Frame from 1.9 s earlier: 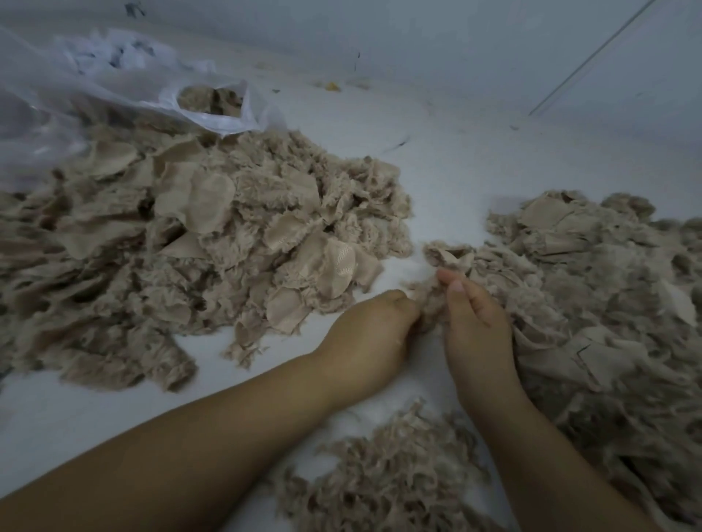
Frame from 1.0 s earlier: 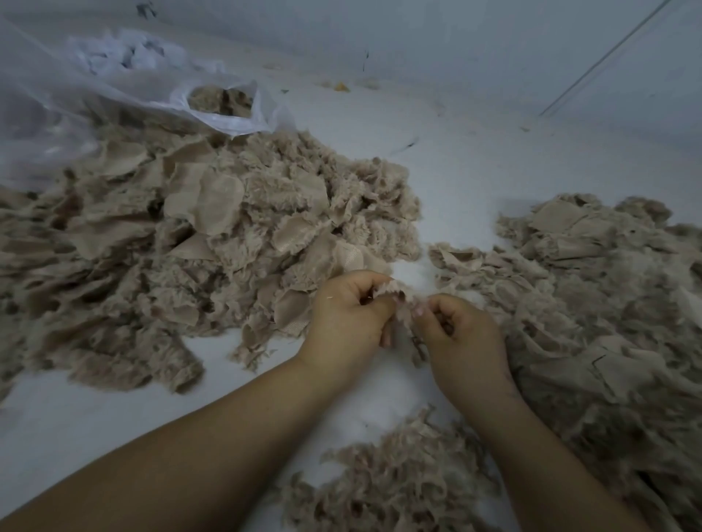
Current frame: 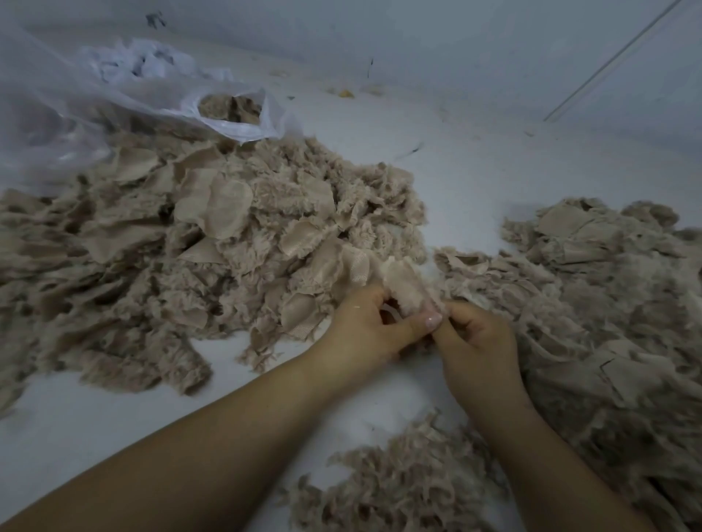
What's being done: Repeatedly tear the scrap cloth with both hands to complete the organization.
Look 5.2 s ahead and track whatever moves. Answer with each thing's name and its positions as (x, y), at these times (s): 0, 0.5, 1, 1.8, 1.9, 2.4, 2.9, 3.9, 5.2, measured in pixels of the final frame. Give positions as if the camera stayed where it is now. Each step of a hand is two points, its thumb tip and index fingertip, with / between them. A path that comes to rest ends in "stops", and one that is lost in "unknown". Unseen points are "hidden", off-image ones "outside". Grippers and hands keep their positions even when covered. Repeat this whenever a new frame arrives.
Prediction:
beige frayed cloth scrap: (408, 290) (394, 286) (416, 292) (421, 310) (427, 307) (404, 328) (391, 323) (346, 293) hidden
left hand: (432, 312)/(428, 314) (389, 281)/(394, 300) (408, 289)/(419, 312) (401, 310)/(399, 309) (385, 310)/(386, 311) (414, 319)/(387, 312) (375, 282)/(378, 308) (318, 290)/(327, 285) (391, 297)/(389, 314)
right hand: (427, 302)/(416, 326) (395, 322)/(406, 348) (423, 316)/(405, 328) (432, 299)/(424, 331) (443, 295)/(426, 323) (404, 320)/(440, 357) (404, 309)/(403, 333) (443, 302)/(432, 295) (431, 306)/(427, 312)

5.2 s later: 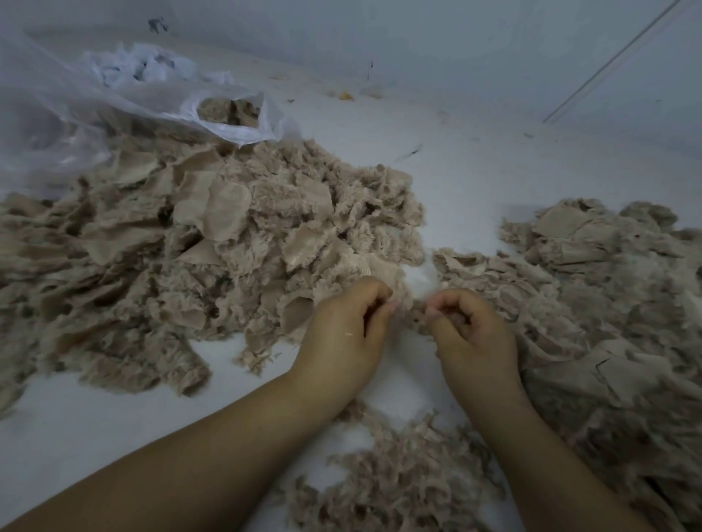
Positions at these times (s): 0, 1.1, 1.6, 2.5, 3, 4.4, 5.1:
beige frayed cloth scrap: (410, 308) (427, 317) (432, 309) (403, 319) (418, 318) hidden hidden
left hand: (388, 297)/(386, 315) (409, 320)/(413, 320) (412, 314)/(409, 291) (373, 293)/(376, 288) (357, 284)/(360, 286) (409, 308)/(415, 295) (414, 320)/(399, 333)
right hand: (429, 306)/(424, 312) (422, 296)/(411, 334) (410, 302)/(412, 325) (411, 331)/(410, 307) (422, 308)/(417, 312) (456, 298)/(442, 299) (429, 321)/(417, 307)

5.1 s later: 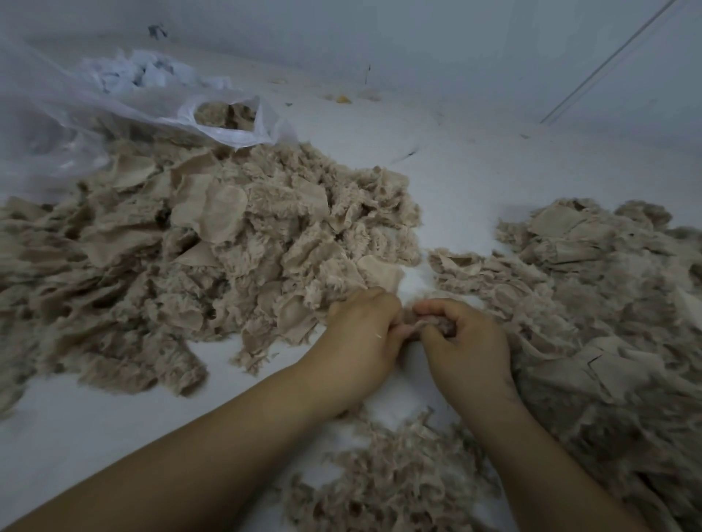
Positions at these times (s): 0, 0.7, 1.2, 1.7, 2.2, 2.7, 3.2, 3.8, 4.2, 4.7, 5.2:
beige frayed cloth scrap: (422, 324) (415, 321) (405, 312) (405, 306) (419, 300) (409, 313) (423, 300) (440, 293) (415, 303) hidden hidden
beige frayed cloth scrap: hidden hidden hidden hidden hidden hidden hidden (410, 322) (410, 322) (410, 322) (403, 301)
left hand: (409, 320)/(393, 332) (400, 303)/(394, 324) (395, 287)/(384, 300) (391, 285)/(389, 295) (387, 309)/(403, 302) (398, 295)/(399, 284) (409, 291)/(398, 297) (410, 421)/(411, 395) (404, 301)/(403, 305) (364, 309)/(360, 294) (404, 290)/(406, 312)
right hand: (425, 320)/(412, 307) (446, 322)/(425, 313) (429, 321)/(430, 304) (414, 316)/(410, 316) (438, 283)/(417, 327) (414, 306)/(405, 312) (416, 299)/(406, 312) (435, 290)/(435, 325) (421, 296)/(414, 335) (458, 285)/(428, 309) (448, 290)/(433, 288)

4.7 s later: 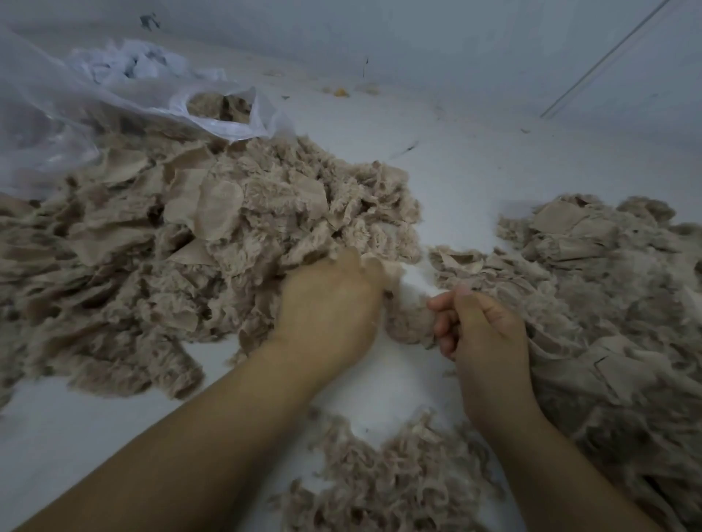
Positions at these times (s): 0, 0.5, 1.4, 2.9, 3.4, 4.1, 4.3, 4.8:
beige frayed cloth scrap: (410, 320) (404, 301) (426, 301) (432, 307) (439, 308) hidden hidden hidden
beige frayed cloth scrap: hidden hidden hidden hidden hidden hidden (432, 309) (421, 300)
left hand: (364, 308)/(360, 293) (405, 289)/(407, 312) (415, 299)/(399, 282) (383, 290)/(383, 298) (429, 323)/(409, 353) (423, 315)/(441, 299) (408, 303)/(413, 309) (416, 299)/(417, 297)
right hand: (461, 284)/(431, 309) (450, 289)/(435, 287) (439, 288)/(438, 336) (435, 290)/(437, 319) (446, 287)/(430, 301) (466, 281)/(458, 300) (465, 287)/(449, 294) (426, 303)/(431, 272)

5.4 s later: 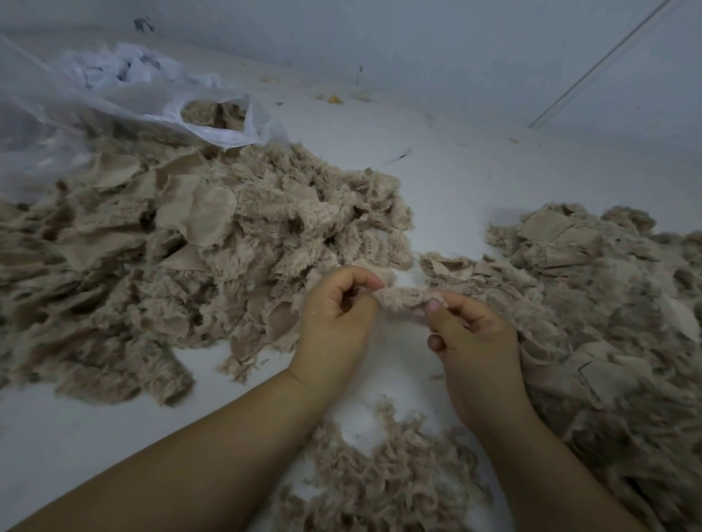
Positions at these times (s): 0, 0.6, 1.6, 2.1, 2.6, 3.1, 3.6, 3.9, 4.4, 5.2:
beige frayed cloth scrap: (403, 298) (403, 312) (407, 320) (403, 325) (436, 305) (414, 320) (417, 300) (416, 305) (423, 302) hidden
left hand: (371, 294)/(384, 287) (381, 292)/(372, 326) (400, 305)/(402, 313) (398, 293)/(389, 315) (350, 280)/(363, 305) (406, 298)/(400, 324) (428, 323)/(404, 343) (409, 292)/(404, 326) (422, 380)/(406, 382) (418, 304)/(418, 308)
right hand: (429, 301)/(423, 296) (429, 303)/(427, 296) (402, 317)/(415, 279) (408, 306)/(405, 302) (449, 294)/(434, 304) (418, 303)/(421, 307) (425, 294)/(419, 332) (425, 295)/(419, 325) (435, 294)/(433, 327) (437, 298)/(440, 281)

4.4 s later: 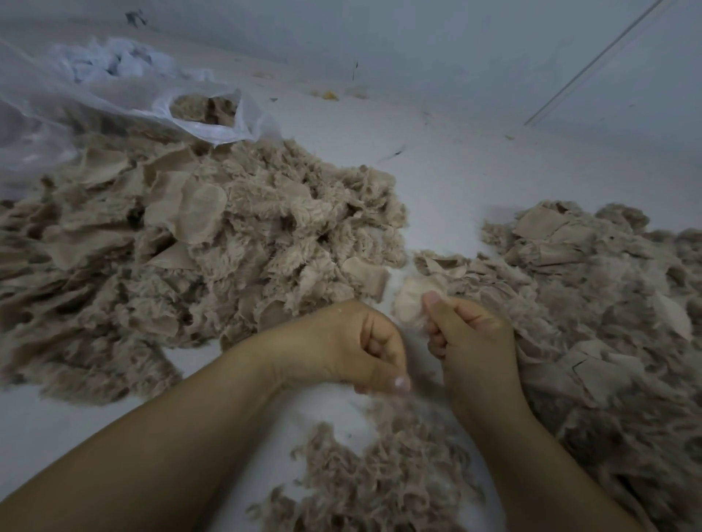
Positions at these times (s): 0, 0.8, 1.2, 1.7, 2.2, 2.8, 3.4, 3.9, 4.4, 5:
beige frayed cloth scrap: hidden (429, 273) (431, 293) (422, 321) (409, 307) (426, 301) (406, 325) (421, 314) (411, 321) hidden
left hand: (414, 379)/(398, 381) (411, 302)/(412, 306) (426, 323)/(427, 334) (394, 331)/(379, 346) (379, 307)/(389, 315) (396, 306)/(409, 300) (381, 308)/(402, 291) (421, 344)/(420, 344) (400, 304)/(387, 315) (337, 281)/(347, 271)
right hand: (428, 292)/(427, 325) (431, 297)/(434, 279) (445, 289)/(438, 268) (441, 305)/(442, 283) (440, 309)/(438, 292) (453, 286)/(432, 295) (411, 304)/(403, 307) (436, 294)/(425, 299) (440, 286)/(423, 319) (453, 297)/(450, 285)

